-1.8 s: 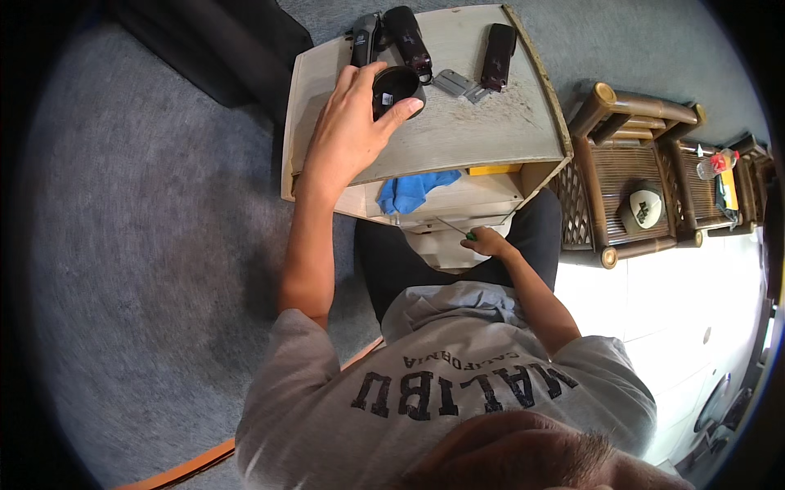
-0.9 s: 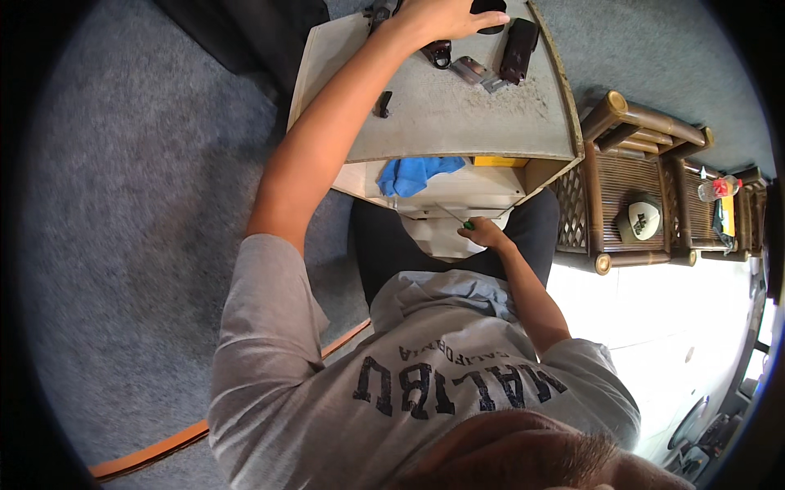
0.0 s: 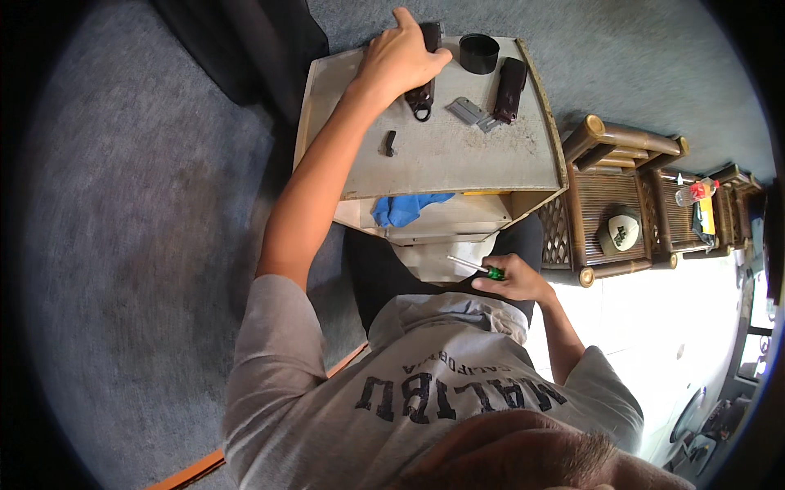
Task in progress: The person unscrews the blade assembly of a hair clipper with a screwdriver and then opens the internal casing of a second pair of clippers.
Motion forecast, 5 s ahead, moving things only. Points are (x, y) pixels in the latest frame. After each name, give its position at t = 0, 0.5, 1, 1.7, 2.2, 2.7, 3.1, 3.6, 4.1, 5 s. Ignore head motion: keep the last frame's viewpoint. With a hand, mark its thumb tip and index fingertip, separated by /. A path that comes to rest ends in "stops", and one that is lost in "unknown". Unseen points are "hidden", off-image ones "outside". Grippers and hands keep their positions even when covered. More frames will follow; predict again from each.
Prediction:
green-handled screwdriver: (489, 271) (486, 106) (449, 130) (441, 147) (441, 146) (443, 146) (443, 146) (442, 151) (430, 144) (457, 132)
black hair clipper with hanging loop: (422, 81) (364, 98) (347, 151) (313, 166) (315, 170) (312, 174) (312, 176) (313, 178) (313, 188) (316, 164)
left hand: (442, 57)/(395, 18) (347, 59)/(403, 77) (324, 107)/(366, 130) (322, 113)/(364, 131) (330, 119)/(363, 135) (327, 122)/(361, 131) (332, 125)/(361, 133) (335, 125)/(365, 138) (351, 133)/(367, 150) (342, 109)/(362, 126)
right hand: (476, 286)/(491, 282) (493, 113)/(487, 103) (457, 140)/(447, 129) (449, 156)/(444, 145) (454, 157)/(445, 144) (454, 154)/(445, 143) (454, 154)/(447, 143) (453, 153)/(445, 147) (431, 145)/(435, 151) (436, 156)/(462, 143)

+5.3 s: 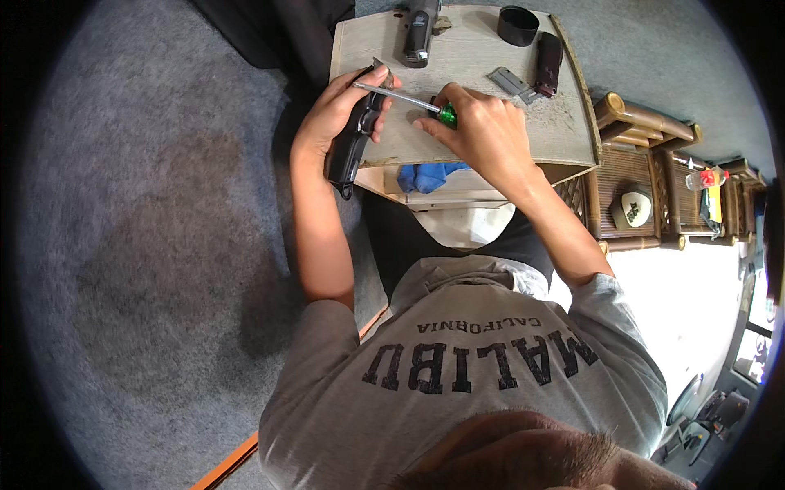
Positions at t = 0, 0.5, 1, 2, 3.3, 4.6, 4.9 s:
green-handled screwdriver: (442, 113) (527, 23) (524, 21) (481, 125) (485, 118) stops
black hair clipper with hanging loop: (358, 126) (359, 127) (357, 130) (358, 138) (359, 144) (358, 132) (360, 131)
left hand: (384, 69)/(399, 89) (385, 70)/(401, 90) (382, 69)/(400, 91) (379, 80)/(404, 98) (389, 85)/(406, 110) (390, 76)/(401, 97) (388, 75)/(404, 98)
right hand: (428, 123)/(448, 111) (504, 26)/(518, 22) (516, 28)/(528, 27) (490, 141)/(474, 121) (478, 126)/(484, 114) (487, 121)/(494, 108) (490, 123)/(500, 117)

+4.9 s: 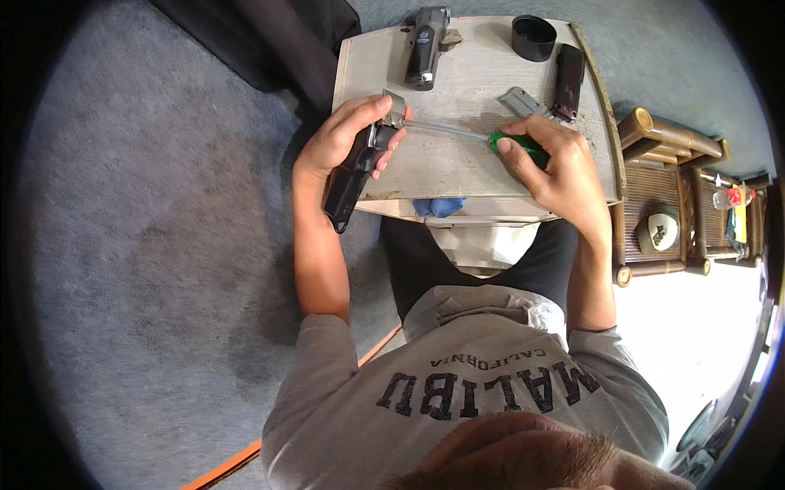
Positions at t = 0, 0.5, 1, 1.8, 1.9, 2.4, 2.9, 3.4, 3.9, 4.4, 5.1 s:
green-handled screwdriver: (492, 140) (491, 143) (492, 133) (490, 141) (489, 138) (489, 140) (500, 129) (469, 272) (444, 197) (575, 72) (498, 85)
small silver screw: (401, 122) (402, 123) (402, 120) (402, 120) (400, 119) (401, 120) (421, 95) (421, 185) hidden hidden hidden
right hand: (503, 151)/(515, 142) (504, 144)/(511, 135) (503, 146)/(514, 125) (501, 150)/(506, 134) (500, 148)/(503, 126) (498, 155)/(499, 134) (508, 146)/(512, 129) (439, 254)/(430, 267) (425, 199)/(430, 180) (523, 76)/(533, 73) outside

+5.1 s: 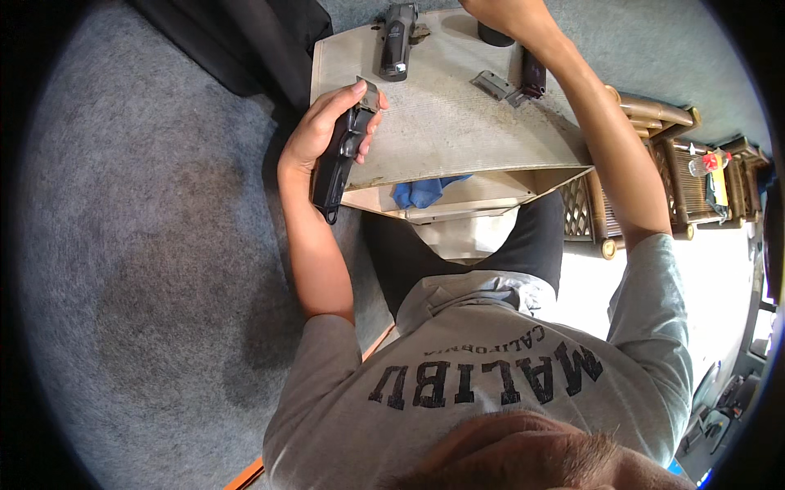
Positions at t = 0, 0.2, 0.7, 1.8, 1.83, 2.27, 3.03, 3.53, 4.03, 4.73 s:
green-handled screwdriver: (468, 71) (449, 77) (404, 96) (448, 53) (450, 54) (439, 50) stops
left hand: (361, 80)/(385, 108) (361, 83)/(384, 109) (349, 83)/(373, 110) (352, 78)/(378, 101) (353, 78)/(378, 101) (352, 79)/(377, 102) (358, 78)/(380, 94) (348, 69)/(373, 86) (351, 70)/(372, 89) (351, 71)/(371, 92)
right hand: outside outside (398, 108)/(388, 79) (425, 70)/(454, 61) (424, 70)/(457, 64) (426, 62)/(471, 48) (438, 56)/(467, 48) (438, 58)/(457, 39) (427, 71)/(440, 48) (426, 73)/(425, 48)

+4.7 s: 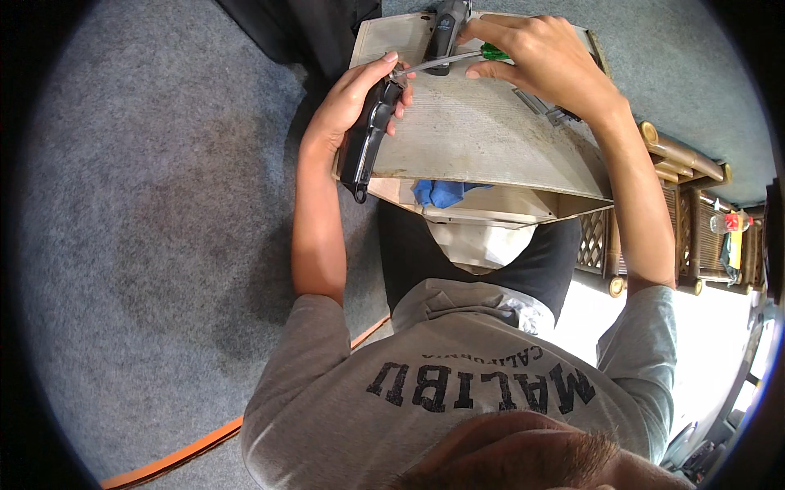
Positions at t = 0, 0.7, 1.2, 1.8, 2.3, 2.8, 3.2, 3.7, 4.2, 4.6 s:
green-handled screwdriver: (485, 51) (480, 53) (486, 55) (499, 97) (502, 108) (505, 108) (462, 89) (455, 95) stops
black hair clipper with hanging loop: (373, 126) (373, 127) (376, 123) (378, 135) (386, 126) (395, 128) (398, 138) (398, 143) stops
small silver screw: (397, 73) (399, 72) (400, 72) (405, 85) (421, 74) (416, 67) (421, 84) (419, 94) hidden hidden
left hand: (394, 56)/(410, 80) (392, 55)/(411, 80) (395, 53)/(413, 77) (407, 63)/(427, 86) (421, 53)/(428, 85) (412, 53)/(429, 85) (414, 62)/(433, 87) (416, 72)/(440, 89) (424, 73)/(436, 97) (424, 78)/(436, 99)
right hand: (470, 72)/(474, 46) (470, 66)/(454, 25) (486, 68)/(450, 23) (496, 115)/(475, 55) (489, 113)/(492, 100) (490, 110)/(494, 100) (434, 94)/(437, 80) (430, 98)/(438, 88) (434, 98)/(444, 90) (435, 105)/(447, 89)

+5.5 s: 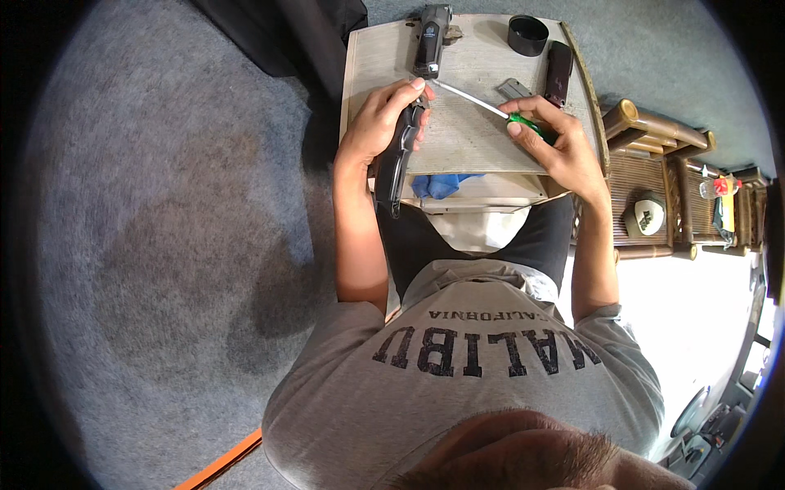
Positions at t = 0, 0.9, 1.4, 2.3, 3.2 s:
green-handled screwdriver: (510, 118) (504, 125) (505, 127) (507, 109) (460, 92)
right hand: (512, 126)/(507, 108) (505, 138)/(499, 123) (508, 132)/(502, 120) (507, 118)/(507, 103) (431, 102)/(443, 102)

